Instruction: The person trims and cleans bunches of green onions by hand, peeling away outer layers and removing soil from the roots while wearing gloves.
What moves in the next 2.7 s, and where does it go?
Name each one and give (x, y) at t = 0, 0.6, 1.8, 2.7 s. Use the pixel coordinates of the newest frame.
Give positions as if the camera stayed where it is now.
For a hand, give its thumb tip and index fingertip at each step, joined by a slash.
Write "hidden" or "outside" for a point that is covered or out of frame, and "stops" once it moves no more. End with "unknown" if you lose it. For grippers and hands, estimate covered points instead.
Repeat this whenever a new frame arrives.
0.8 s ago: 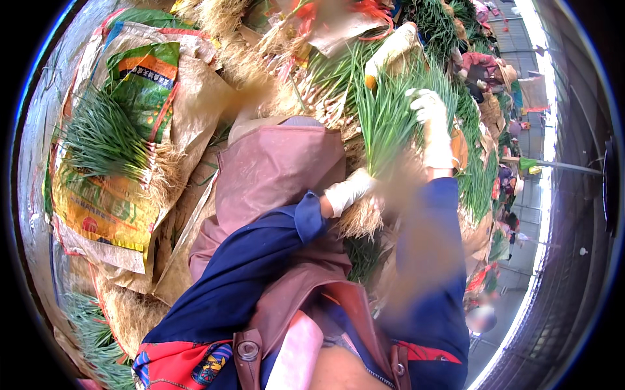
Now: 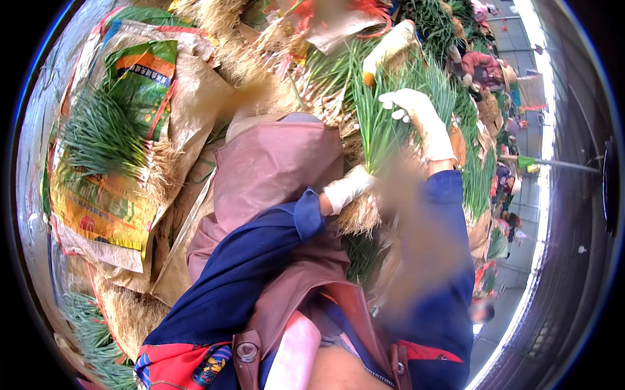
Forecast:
bunch of green onions with roots: (376, 156) (376, 155) (427, 183) (430, 138)
left hand: (382, 184)/(381, 186) (380, 178)/(381, 182) (434, 183)/(436, 183) (463, 132)/(458, 135)
right hand: (393, 95)/(387, 97) (427, 168)/(427, 164) (433, 234)/(437, 214) (453, 234)/(441, 203)

